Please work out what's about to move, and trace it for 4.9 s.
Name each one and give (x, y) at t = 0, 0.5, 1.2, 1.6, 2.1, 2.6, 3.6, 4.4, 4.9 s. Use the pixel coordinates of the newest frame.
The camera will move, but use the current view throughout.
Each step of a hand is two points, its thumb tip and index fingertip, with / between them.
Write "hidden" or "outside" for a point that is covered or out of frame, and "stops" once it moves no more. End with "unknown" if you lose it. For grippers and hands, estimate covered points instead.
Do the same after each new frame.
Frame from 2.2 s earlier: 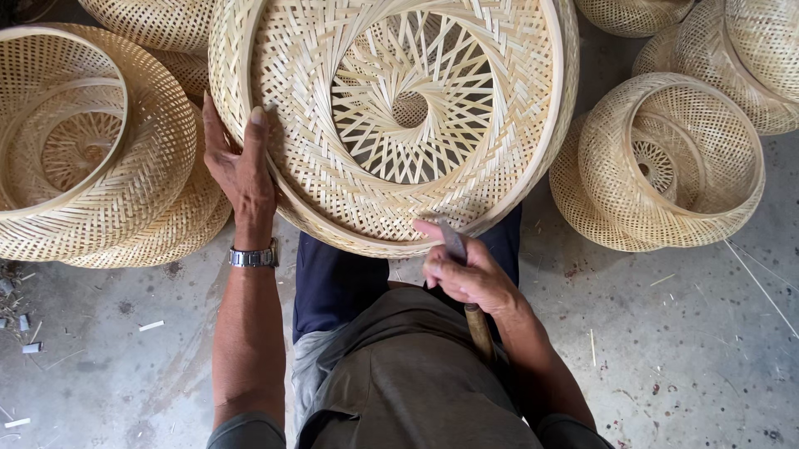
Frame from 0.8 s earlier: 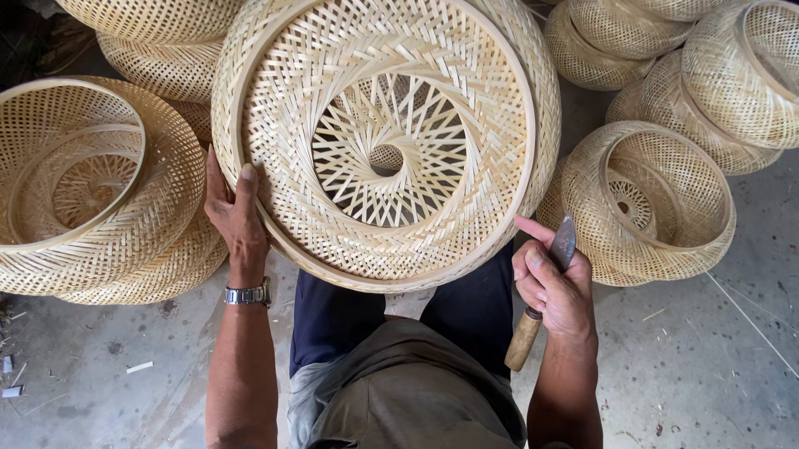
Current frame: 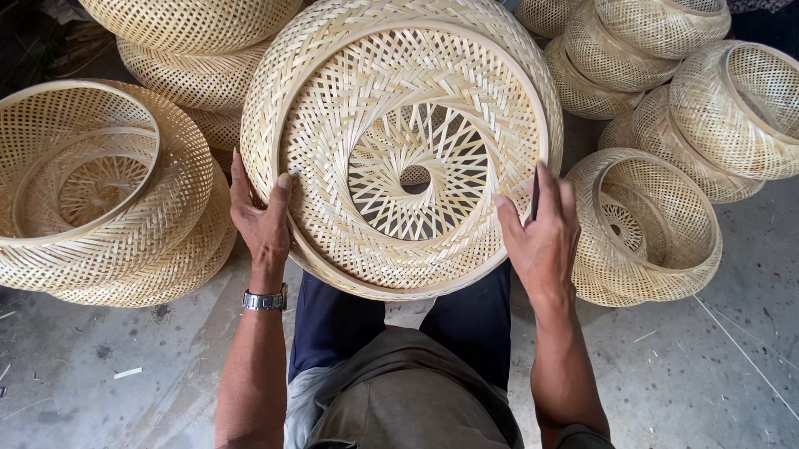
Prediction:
large round woven bamboo lampshade: (404, 150) (416, 153) (418, 153) (416, 162) (435, 170) stops
knife with wooden handle: (537, 218) (496, 203) (497, 205) (543, 190) (604, 169) (599, 192) stops
left hand: (288, 180)/(237, 153) (307, 190)/(249, 156) (311, 192)/(252, 158) (305, 191)/(253, 157) (343, 178)/(302, 141) (487, 241)/(440, 202) (480, 232)/(448, 202) (480, 233)/(449, 200) (329, 204)/(282, 184)
right hand: (492, 202)/(539, 160) (429, 194)/(523, 130) (435, 189)/(512, 140) (517, 149)/(582, 110) (555, 158)/(584, 120) (555, 170)/(591, 126) (553, 175)/(589, 133) (553, 175)/(589, 134) (555, 166)/(595, 122)

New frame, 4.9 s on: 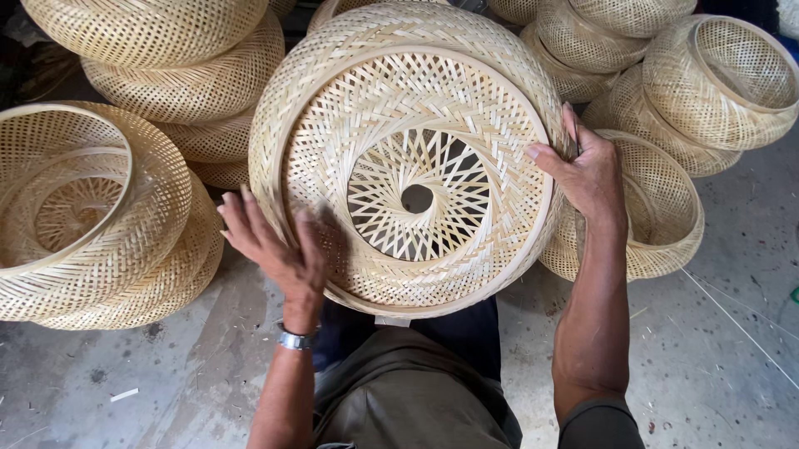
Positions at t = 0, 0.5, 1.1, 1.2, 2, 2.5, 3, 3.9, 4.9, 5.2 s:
knife with wooden handle: (576, 175) (573, 184) (579, 179) (579, 178) (575, 179) (493, 201) (485, 191) (516, 225) (509, 242) (578, 250)
left hand: (304, 209)/(252, 193) (296, 199)/(245, 176) (296, 207)/(248, 180) (296, 207)/(248, 178) (298, 207)/(253, 172) (297, 208)/(252, 176) (300, 213)/(252, 176) (297, 215)/(250, 181) (297, 215)/(250, 180) (299, 211)/(253, 175)
right hand: (530, 153)/(566, 106) (527, 151)/(562, 106) (530, 149)/(567, 105) (531, 150)/(566, 107) (528, 143)/(558, 105) (416, 200)/(468, 106) (419, 190)/(452, 111) (474, 218)/(486, 165) (464, 215)/(456, 172) (577, 198)/(569, 179)

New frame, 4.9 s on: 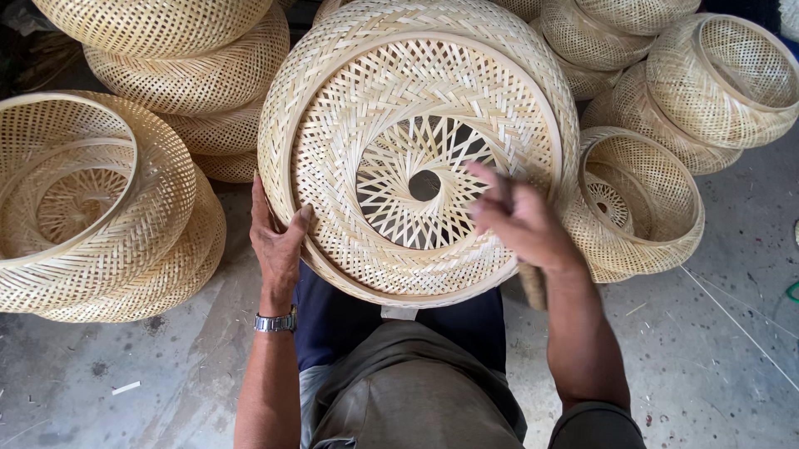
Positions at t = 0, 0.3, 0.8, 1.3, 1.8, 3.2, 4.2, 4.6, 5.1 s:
large round woven bamboo lampshade: (418, 153) (416, 153) (421, 156) (421, 132) (449, 138) (457, 162) (469, 168) stops
knife with wooden handle: (519, 239) (586, 248) (536, 285) (552, 253) (580, 226) (555, 272) (544, 253) (548, 255) (548, 261)
left hand: (307, 211)/(259, 177) (309, 208)/(263, 171) (310, 205)/(266, 167) (305, 197)/(271, 166) (349, 207)/(319, 181) (394, 102)/(382, 33) (408, 109)/(404, 34) stops
right hand: (475, 212)/(466, 169) (586, 197)/(578, 178) (554, 235)/(531, 241) (562, 202)/(543, 210) (584, 173)/(570, 186) (501, 280)/(491, 241) (477, 279)/(474, 227) (477, 283)/(468, 221) (475, 277)/(474, 219)

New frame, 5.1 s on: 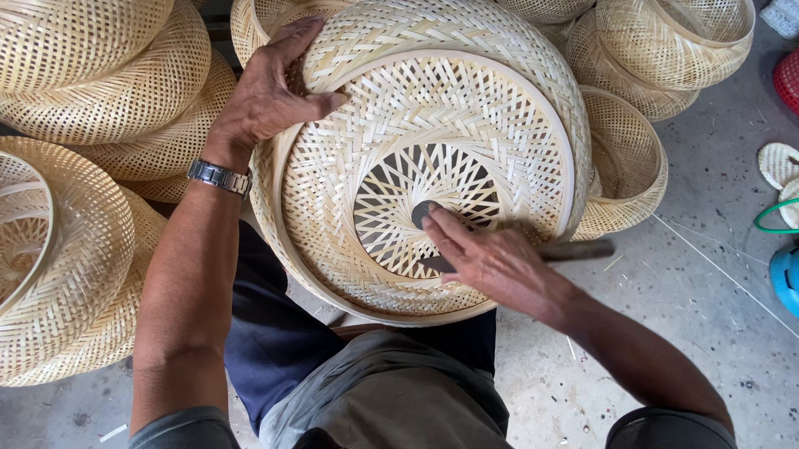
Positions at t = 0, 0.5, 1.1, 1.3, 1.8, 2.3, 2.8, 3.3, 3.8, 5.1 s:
large round woven bamboo lampshade: (421, 165) (421, 168) (412, 169) (404, 172) (394, 165) (381, 163) (391, 162) (390, 171) (348, 154) (336, 150)
knife with wooden handle: (518, 256) (516, 247) (565, 230) (604, 282) (549, 286) (546, 231) (557, 213) (559, 217) (509, 301) (538, 215)
left hand: (342, 111)/(318, 24) (342, 114)/(318, 25) (333, 121)/(303, 33) (318, 128)/(288, 46) (274, 126)/(240, 76) (238, 157)/(237, 144) (247, 173)/(254, 169) (261, 214)/(279, 207) (237, 230)/(258, 206) (241, 239)/(264, 216)
right hand: (445, 281)/(434, 220) (445, 239)/(460, 216) (519, 214)/(543, 184) (594, 224)/(595, 220) (544, 237)/(535, 219) (546, 174)/(527, 173) (553, 145)/(535, 159) (548, 163)/(535, 162) (471, 282)/(486, 260) (445, 234)/(419, 171)

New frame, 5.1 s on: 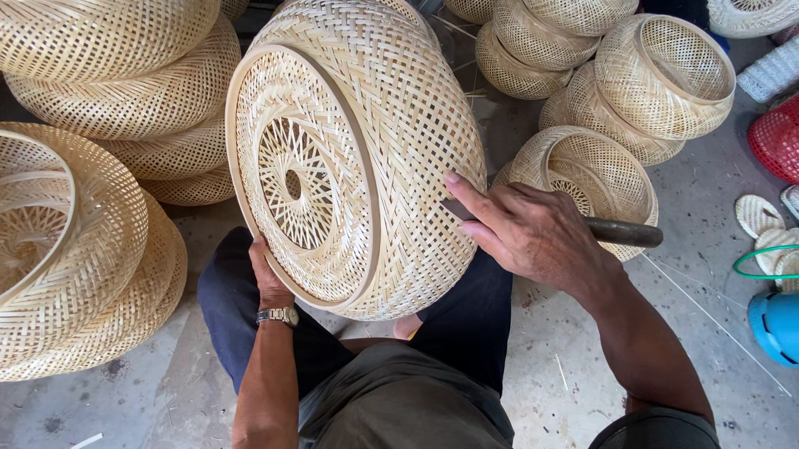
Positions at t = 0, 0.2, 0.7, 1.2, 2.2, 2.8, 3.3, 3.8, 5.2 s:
large round woven bamboo lampshade: (355, 158) (357, 159) (360, 163) (363, 172) (341, 157) (334, 152) (331, 148) (322, 148) (329, 149)
knife with wooden handle: (552, 222) (550, 215) (555, 217) (555, 221) (502, 251) (471, 267) (464, 253) (499, 239) (509, 210)
left hand: (258, 235)/(279, 215) (258, 236)/(280, 216) (260, 237)/(280, 217) (262, 240)/(282, 221) (253, 243)/(268, 222) (250, 246)/(264, 225) stops
right hand: (464, 236)/(448, 176) (461, 230)/(445, 173) (466, 232)/(440, 180) (469, 233)/(441, 201) (462, 236)/(464, 184) (438, 219)/(448, 169) (433, 207)/(439, 171) (460, 217)/(467, 169) (440, 210)/(432, 157)

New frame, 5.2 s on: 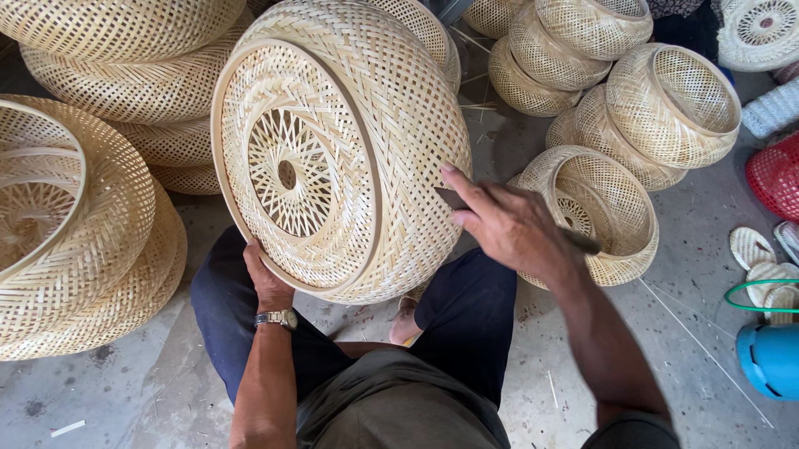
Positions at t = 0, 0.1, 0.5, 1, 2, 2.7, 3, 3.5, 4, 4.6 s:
large round woven bamboo lampshade: (341, 150) (347, 156) (361, 169) (365, 172) (359, 167) (361, 168) (361, 168) (362, 171) (353, 161) (335, 151)
knife with wooden handle: (518, 221) (531, 215) (548, 206) (558, 196) (555, 216) (551, 193) (553, 195) (545, 204) (521, 274) (503, 270)
left hand: (252, 239)/(270, 217) (254, 238)/(273, 218) (262, 237)/(284, 221) (264, 237)/(285, 222) (261, 237)/(281, 221) (261, 237)/(281, 221) (261, 237)/(282, 221) (263, 237)/(282, 221) (259, 237)/(278, 220) (252, 235)/(270, 215)
right hand: (449, 217)/(446, 164) (460, 225)/(446, 171) (458, 231)/(426, 183) (459, 221)/(421, 182) (461, 228)/(427, 202) (455, 215)/(417, 185) (455, 217)/(415, 190) (455, 226)/(425, 200) (442, 292)/(414, 274) (488, 206)/(469, 205)

